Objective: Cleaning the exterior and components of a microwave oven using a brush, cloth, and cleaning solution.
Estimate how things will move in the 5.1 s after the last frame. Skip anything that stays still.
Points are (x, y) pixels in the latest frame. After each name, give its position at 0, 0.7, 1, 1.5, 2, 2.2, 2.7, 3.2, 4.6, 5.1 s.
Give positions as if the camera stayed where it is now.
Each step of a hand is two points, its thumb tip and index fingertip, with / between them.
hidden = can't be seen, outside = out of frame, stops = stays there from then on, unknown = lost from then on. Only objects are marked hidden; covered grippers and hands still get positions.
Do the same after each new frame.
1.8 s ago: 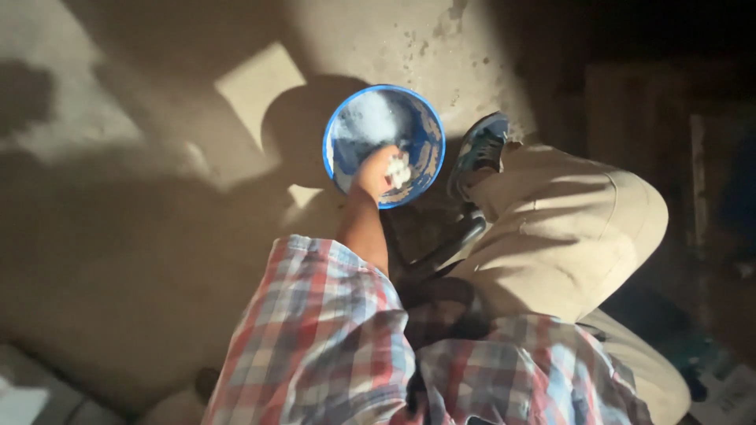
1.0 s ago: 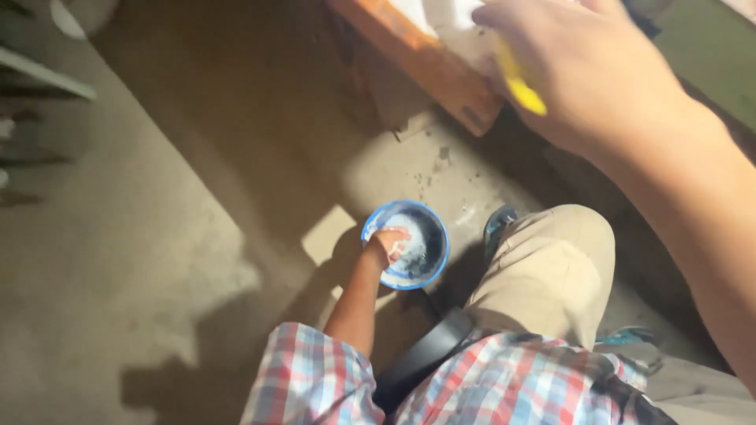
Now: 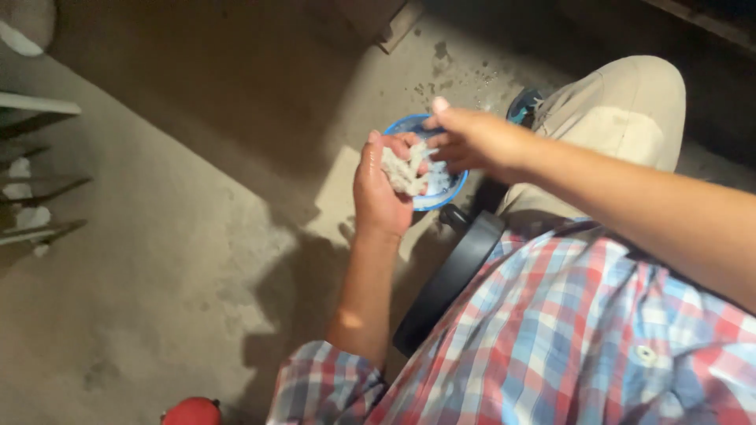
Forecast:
white cotton rag: (405, 169) (393, 163) (406, 171) (401, 171) (396, 170) (399, 171) (442, 142) (527, 82) hidden (697, 144)
left hand: (371, 131)/(406, 158) (372, 132)/(382, 111) (405, 142)/(400, 129) (386, 137)/(400, 162) (396, 150)/(400, 150) (391, 143)/(402, 148) (381, 146)/(394, 171) (534, 89)/(495, 26) (450, 87)/(456, 74) (591, 107)/(598, 66)
right hand: (436, 101)/(424, 124) (403, 169)/(386, 143) (443, 147)/(439, 119) (478, 140)/(471, 146) (480, 139)/(475, 149) (481, 138)/(475, 149) (481, 134)/(475, 147) (508, 92)/(492, 64) (644, 161)/(642, 191) (684, 164)/(678, 123)

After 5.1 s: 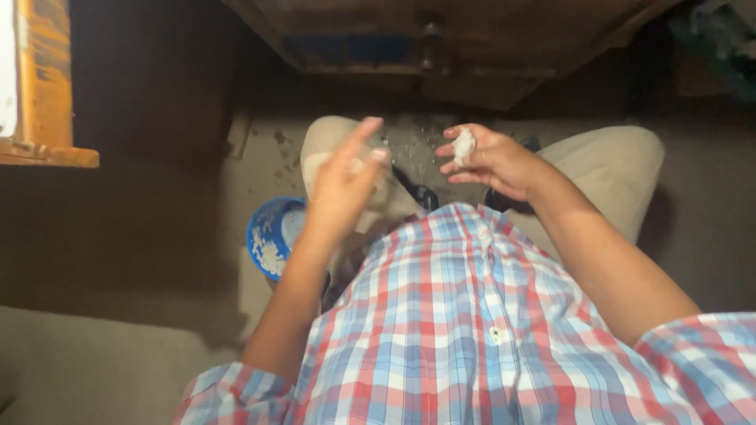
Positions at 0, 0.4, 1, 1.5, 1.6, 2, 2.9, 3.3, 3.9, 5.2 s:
white cotton rag: (463, 146) (469, 139) (507, 147) (494, 117) (467, 129) (469, 135) (503, 123) (489, 129) (486, 137) hidden
left hand: (371, 145)/(362, 114) (483, 158)/(472, 128) (497, 144)/(497, 129) (461, 118)/(480, 122) (448, 121)/(461, 125) (444, 124)/(459, 123) (452, 130)/(448, 125) (468, 140)/(452, 105) (447, 147)/(456, 91) outside
right hand: (462, 163)/(447, 136) (466, 162)/(473, 137) (560, 121)/(495, 74) (580, 128)/(474, 76) (597, 119)/(495, 75) (579, 90)/(478, 77) (558, 105)/(557, 105) (523, 123)/(535, 105) (528, 115)/(527, 120) unknown

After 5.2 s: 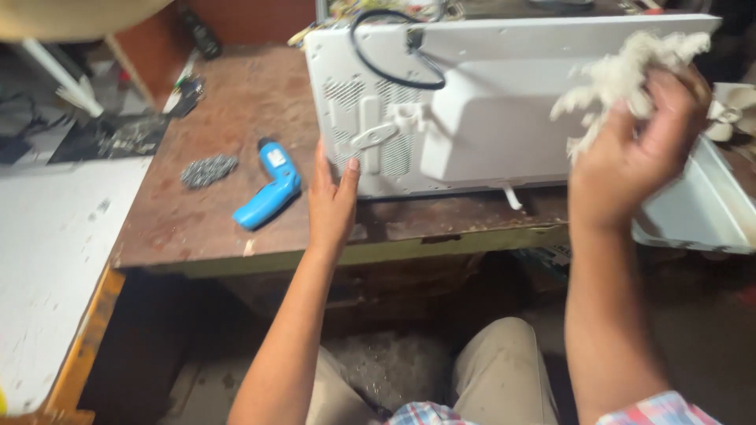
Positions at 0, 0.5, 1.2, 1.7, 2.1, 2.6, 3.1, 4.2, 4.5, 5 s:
white cotton rag: (624, 77) (552, 28) (494, 17) (554, 51) (522, 61) (442, 130) (424, 157) (346, 142) (325, 87) (316, 69)
left hand: (352, 161)/(325, 133) (344, 161)/(348, 153) (341, 167)/(344, 164) (345, 168)/(346, 166) (348, 162)/(350, 162) (349, 161)/(354, 160) (345, 160)/(347, 178) (320, 160)/(349, 144) (319, 162)/(356, 156) (324, 161)/(355, 152)
right hand: (631, 100)/(645, 78) (482, 76)/(524, 36) (433, 73)/(453, 16) (486, 100)/(530, 49) (542, 75)/(530, 60) (441, 148)/(456, 157) (419, 193)/(422, 161) (369, 148)/(353, 107) (351, 89)/(352, 67) (353, 57)/(356, 47)

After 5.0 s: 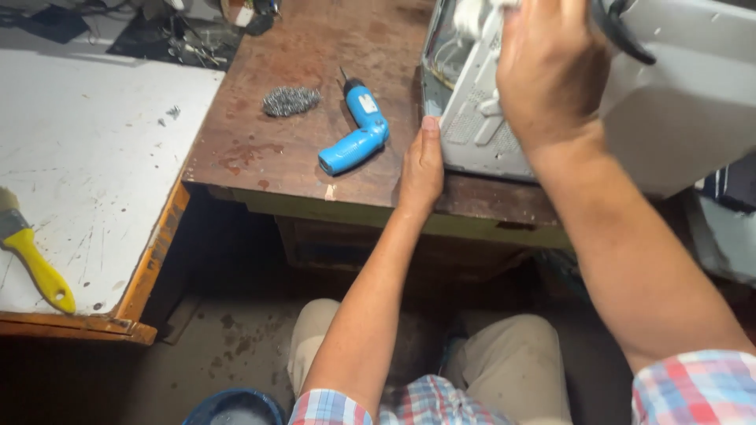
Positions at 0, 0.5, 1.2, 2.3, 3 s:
white cotton rag: (475, 17) (484, 22) (475, 37) (438, 103) (558, 20)
left hand: (427, 121)/(450, 120) (433, 124)/(444, 119) (435, 120)/(446, 116) (433, 124)/(445, 116) (530, 33)/outside
right hand: (522, 15)/(535, 4) (535, 19)/(533, 44) (522, 54)/(489, 4) (479, 87)/(457, 78) (748, 7)/(744, 6)

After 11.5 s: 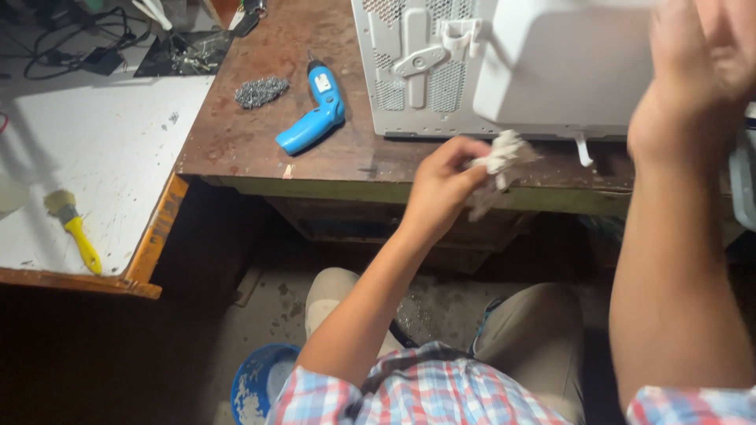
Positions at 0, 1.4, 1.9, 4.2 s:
white cotton rag: (501, 163) outside hidden (282, 317)
dark blue plastic panel: hidden outside outside (271, 246)
left hand: (487, 168)/(487, 159) (446, 251)/(454, 220) (419, 296)/(427, 278) (306, 300)/(330, 287)
right hand: (680, 36)/(683, 69) outside outside (296, 244)/(276, 174)

